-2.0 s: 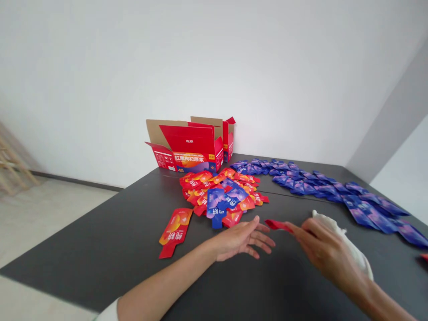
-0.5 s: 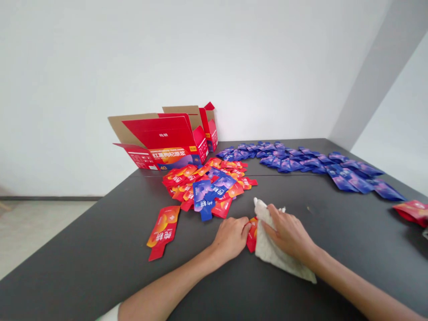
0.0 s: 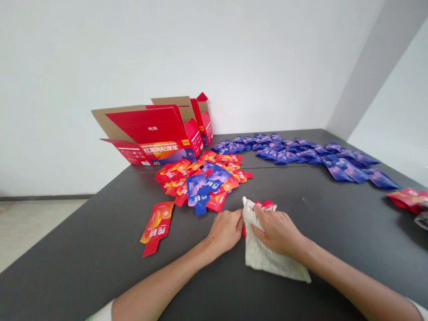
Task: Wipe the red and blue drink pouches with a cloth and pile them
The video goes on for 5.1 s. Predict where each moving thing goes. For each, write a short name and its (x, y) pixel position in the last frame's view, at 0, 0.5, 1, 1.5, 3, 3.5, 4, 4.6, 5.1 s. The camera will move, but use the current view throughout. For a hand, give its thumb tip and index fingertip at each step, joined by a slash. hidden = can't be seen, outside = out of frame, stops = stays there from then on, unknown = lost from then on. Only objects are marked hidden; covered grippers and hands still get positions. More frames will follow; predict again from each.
white cloth: (271, 248) (277, 232) (272, 242) (268, 244) (280, 238) (277, 251) (285, 236) (281, 244) (280, 247)
red drink pouch: (254, 219) (252, 224) (249, 226) (277, 210) (255, 223) (260, 221) (257, 224) (255, 226) (254, 228)
right hand: (257, 222)/(257, 210) (260, 216)/(261, 206) (259, 216)/(261, 207) (256, 216)/(260, 210) (264, 219)/(266, 210) (263, 223)/(263, 213) stops

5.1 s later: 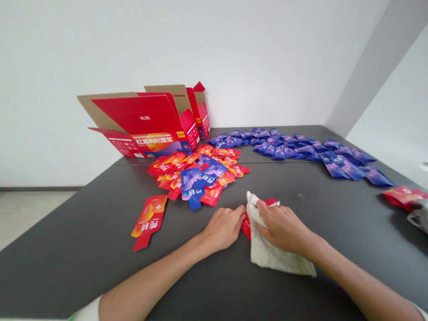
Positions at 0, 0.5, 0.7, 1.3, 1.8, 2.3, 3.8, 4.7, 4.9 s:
white cloth: (276, 243) (281, 233) (275, 250) (275, 245) (281, 229) (275, 246) (280, 231) (281, 229) (276, 246)
red drink pouch: (250, 223) (253, 220) (259, 215) (257, 215) (253, 217) (256, 216) (252, 220) (253, 218) (258, 213)
right hand: (261, 220)/(260, 207) (262, 218)/(263, 207) (261, 220)/(260, 209) (262, 216)/(261, 203) (263, 212)/(264, 202) (261, 217)/(260, 204) (263, 214)/(264, 202) (264, 211)/(265, 202) (261, 217)/(261, 205)

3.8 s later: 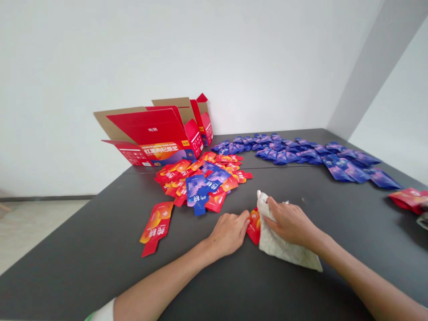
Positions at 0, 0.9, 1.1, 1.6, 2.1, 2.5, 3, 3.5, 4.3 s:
white cloth: (284, 237) (285, 235) (280, 252) (283, 236) (277, 251) (278, 243) stops
red drink pouch: (255, 226) (257, 224) (262, 219) (257, 223) (259, 221) (255, 224) (253, 229) (255, 226) (253, 231)

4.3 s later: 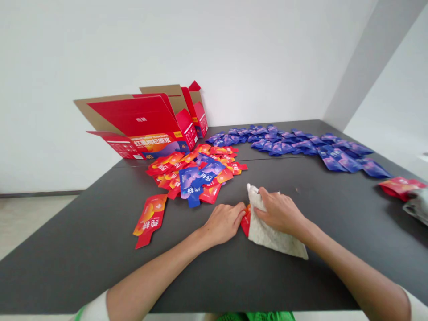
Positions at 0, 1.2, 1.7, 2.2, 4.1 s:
white cloth: (273, 228) (296, 212) (303, 208) (303, 208) (294, 208)
red drink pouch: (247, 220) (181, 164) (178, 167) stops
blue drink pouch: hidden (338, 163) (338, 163) (343, 155) (244, 222)
left hand: (246, 212)/(244, 215) (198, 178)/(195, 165) (203, 178)/(201, 164) (203, 176)/(201, 162) (248, 229)/(246, 207)
right hand: (259, 204)/(264, 198) (279, 194)/(283, 189) unknown

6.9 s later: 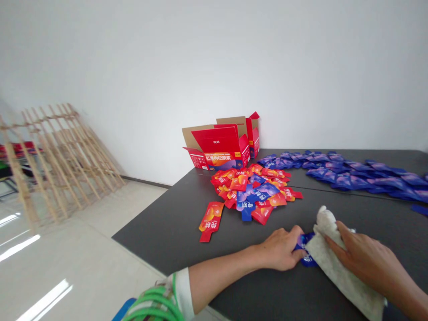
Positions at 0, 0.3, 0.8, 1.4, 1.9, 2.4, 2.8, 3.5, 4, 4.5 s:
white cloth: (344, 264) (345, 264) (327, 267) (353, 261) (336, 268) (339, 272) (343, 262) (346, 258) (338, 275) (342, 261)
blue drink pouch: (308, 250) (309, 251) (301, 245) (312, 250) (300, 247) (301, 246) (308, 249) (310, 248) (299, 252) (308, 248)
left hand: (307, 257)/(304, 244) (308, 258)/(305, 243) (306, 257)/(303, 241) (301, 258)/(299, 251) (304, 251)/(301, 250) stops
right hand: (327, 244)/(329, 234) (328, 244)/(331, 235) (322, 253)/(321, 237) (341, 236)/(346, 230) (324, 244)/(326, 238) (324, 245)/(327, 238) (329, 239)/(335, 234) (331, 237)/(338, 234) (323, 246)/(325, 237) (327, 240)/(334, 236)

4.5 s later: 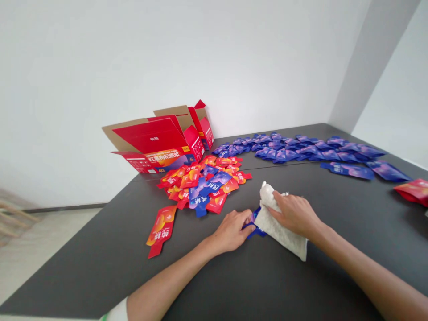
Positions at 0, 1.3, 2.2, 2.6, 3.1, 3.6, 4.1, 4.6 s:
white cloth: (281, 224) (294, 218) (300, 211) (300, 211) (300, 211) (300, 211) (300, 211) (296, 212)
blue drink pouch: (257, 224) (192, 176) (196, 171) stops
blue drink pouch: hidden hidden (281, 159) (280, 157) (276, 167) (281, 165) (246, 215) (249, 226)
left hand: (254, 229)/(251, 229) (182, 184)/(179, 179) (202, 187)/(195, 173) (201, 186)/(194, 173) (200, 186)/(192, 173) (223, 203)/(222, 182) (240, 220)/(248, 220) (244, 241)/(247, 210)
right hand: (268, 212)/(274, 206) (283, 202)/(290, 200) (297, 179)/(302, 176) (283, 162)/(285, 155) (276, 173)/(281, 169) (295, 164)/(297, 169) (273, 206)/(264, 202) (287, 204)/(294, 188)

